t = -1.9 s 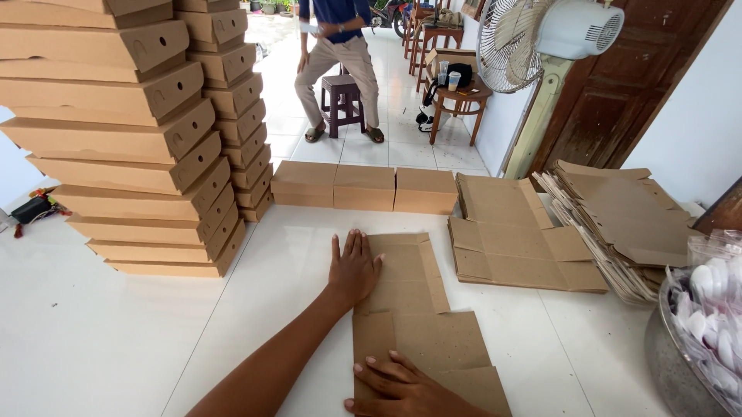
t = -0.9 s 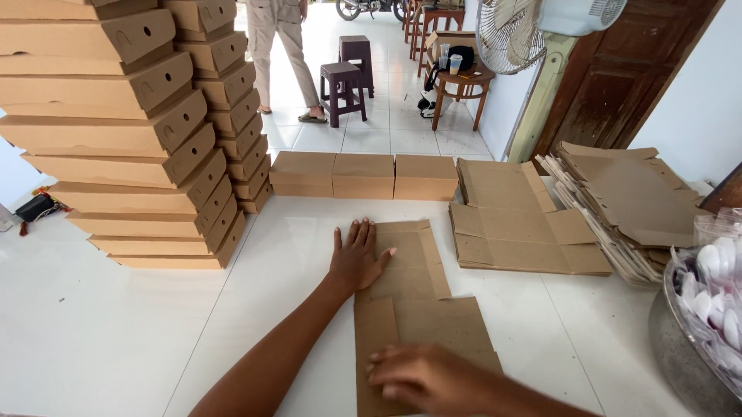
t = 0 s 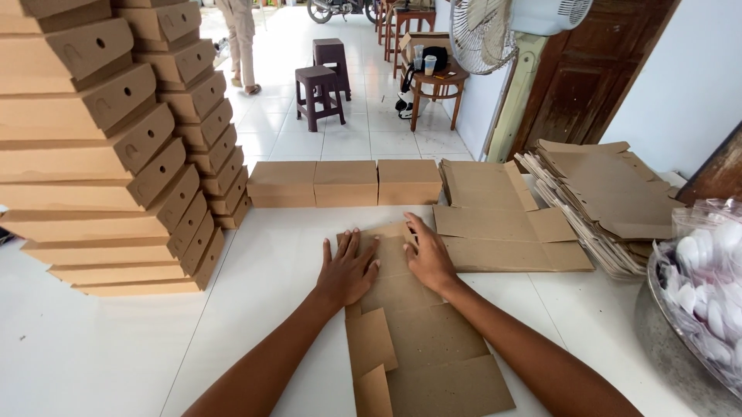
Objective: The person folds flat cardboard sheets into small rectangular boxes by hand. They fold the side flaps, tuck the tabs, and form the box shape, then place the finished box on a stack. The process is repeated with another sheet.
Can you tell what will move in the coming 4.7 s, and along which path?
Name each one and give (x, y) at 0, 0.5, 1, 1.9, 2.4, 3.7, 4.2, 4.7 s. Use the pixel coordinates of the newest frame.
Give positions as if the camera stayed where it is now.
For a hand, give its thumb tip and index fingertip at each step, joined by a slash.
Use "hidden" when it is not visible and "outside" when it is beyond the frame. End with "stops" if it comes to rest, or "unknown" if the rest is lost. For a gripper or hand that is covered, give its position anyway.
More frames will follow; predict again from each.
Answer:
left hand: (378, 261)/(379, 240) (376, 266)/(373, 245) (375, 268)/(380, 246) (383, 259)/(379, 234) (380, 257)/(379, 235) (388, 261)/(385, 238) (387, 267)/(381, 241) (396, 275)/(396, 260)
right hand: (408, 245)/(406, 211) (400, 256)/(392, 223) (384, 245)/(378, 225) (379, 232)/(372, 215) (394, 248)/(374, 223) (409, 292)/(408, 265) (414, 298)/(400, 291) (406, 304)/(399, 273)

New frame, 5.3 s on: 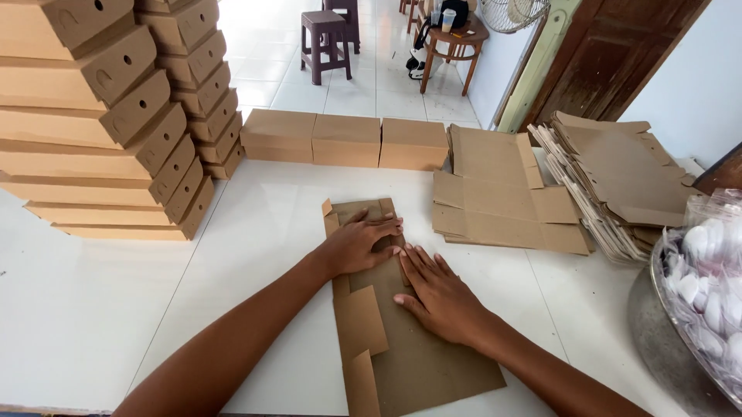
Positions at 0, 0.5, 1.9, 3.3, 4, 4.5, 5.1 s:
foldable brown cardboard box sheet: (392, 294) (391, 294) (381, 288) (374, 277) (384, 279) (388, 289) (397, 285)
left hand: (396, 250)/(400, 235) (399, 248)/(397, 238) (400, 245)/(397, 236) (386, 234)/(389, 220) (371, 200)/(374, 181) (384, 382)/(378, 305) (416, 385)/(378, 317)
right hand: (397, 296)/(400, 252) (422, 291)/(425, 284) (413, 325)/(415, 325) (404, 413)/(395, 340) (456, 354)/(470, 349) (431, 383)/(429, 363) (444, 328)/(423, 286)

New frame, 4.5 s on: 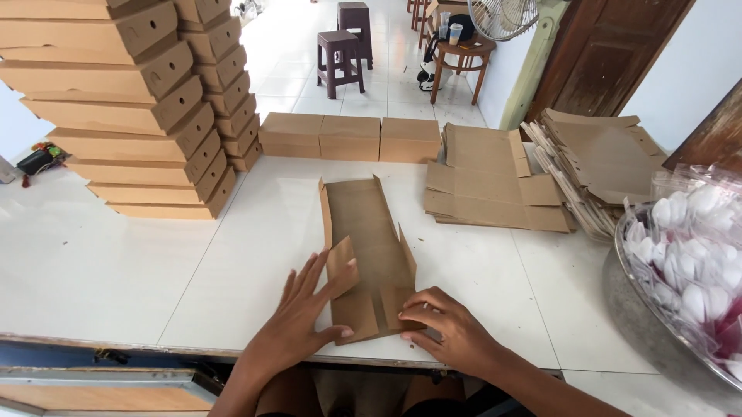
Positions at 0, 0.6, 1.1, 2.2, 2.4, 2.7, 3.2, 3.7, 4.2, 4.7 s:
foldable brown cardboard box sheet: (365, 253) (371, 247) (363, 230) (392, 198) (391, 195) (394, 191) (390, 199) (395, 230) (381, 219) (384, 223)
left hand: (358, 330)/(356, 265) (381, 326)/(356, 276) (341, 249)/(329, 214) (364, 223)/(366, 208) (369, 219)/(368, 198) (371, 228)/(354, 188) (371, 228)/(351, 187) (366, 221)/(365, 189) (340, 191)/(327, 154) (342, 199)/(352, 159)
right hand: (402, 335)/(400, 317) (413, 285)/(395, 249) (400, 236)/(401, 216) (436, 225)/(423, 191) (435, 228)/(427, 178) (442, 230)/(450, 175) (439, 245)/(422, 189) (423, 226)/(416, 199) (418, 226)/(432, 168) (414, 220)/(435, 169)

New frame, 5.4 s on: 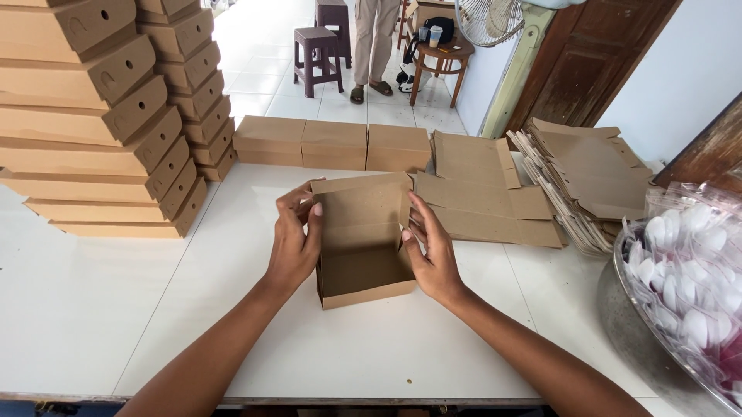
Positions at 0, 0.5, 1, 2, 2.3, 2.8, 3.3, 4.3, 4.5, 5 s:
foldable brown cardboard box sheet: (362, 241) (362, 242) (372, 249) (382, 240) (385, 244) (379, 240) (379, 238) (373, 233) stops
left hand: (318, 205)/(314, 195) (316, 204)/(319, 175) (322, 219)/(335, 192) (337, 221)/(340, 214) (337, 220)/(346, 203) (335, 237)/(341, 198) (354, 303)/(353, 195) (347, 262)/(353, 216) stops
right hand: (408, 234)/(411, 196) (414, 244)/(413, 212) (404, 240)/(414, 214) (424, 229)/(427, 219) (422, 230)/(425, 212) (420, 242)/(421, 200) (422, 240)/(413, 201) (417, 241)/(410, 219) (425, 237)/(415, 217) (424, 244)/(418, 212)

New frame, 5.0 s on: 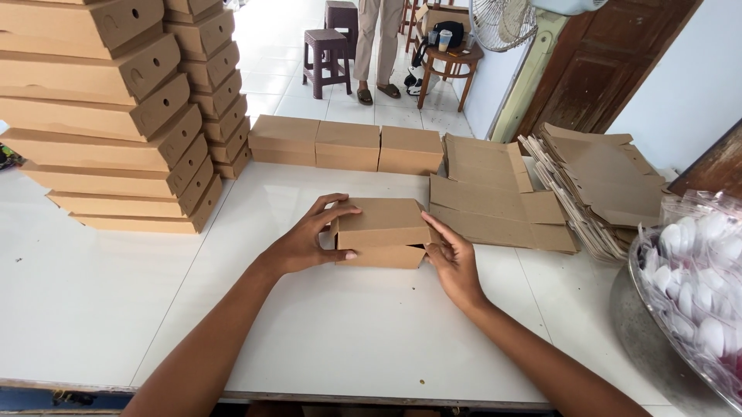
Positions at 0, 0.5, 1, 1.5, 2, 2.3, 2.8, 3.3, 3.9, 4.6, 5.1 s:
foldable brown cardboard box sheet: (381, 232) (378, 231) (375, 230) (368, 228) (368, 231) (374, 228) (368, 230) (360, 233) (364, 225) (375, 192) (297, 119)
left hand: (355, 262)/(360, 213) (352, 263)/(359, 212) (348, 258)/(357, 210) (342, 253)/(356, 208) (343, 252)/(355, 207) (351, 255)/(361, 207) (345, 257)/(353, 211) (337, 262)/(345, 215) (340, 227)/(331, 191) (327, 216)/(333, 209) (331, 233)/(339, 223)
right hand: (431, 245)/(426, 213) (426, 249)/(422, 220) (421, 256)/(416, 229) (408, 266)/(407, 232) (404, 256)/(411, 227) (408, 255)/(414, 226) (405, 254)/(408, 237) (397, 255)/(397, 234) (396, 260)/(403, 233) (417, 212)/(422, 198) (332, 133)/(333, 120)

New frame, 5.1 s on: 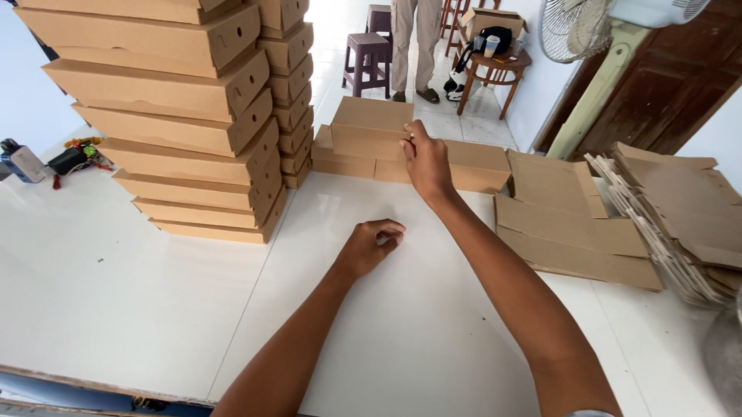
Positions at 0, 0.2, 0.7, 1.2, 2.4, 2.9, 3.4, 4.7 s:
foldable brown cardboard box sheet: (371, 127) (354, 125) stops
flat brown cardboard box sheet: (563, 220) (563, 220) (563, 220) (563, 220) (563, 220) (563, 220) (581, 217) (552, 214)
left hand: (397, 242)/(405, 232) (398, 242)/(406, 232) (397, 241)/(405, 232) (398, 239)/(405, 232) (400, 241)/(407, 234) (401, 241)/(408, 235) (400, 241)/(407, 234) (382, 222)/(394, 218)
right hand: (403, 142)/(406, 130) (385, 137)/(387, 126) (375, 137)/(379, 125) (376, 144)/(390, 122) (533, 266)/(529, 242) (543, 258)/(538, 243) (555, 251)/(560, 245) (556, 289)/(524, 249)

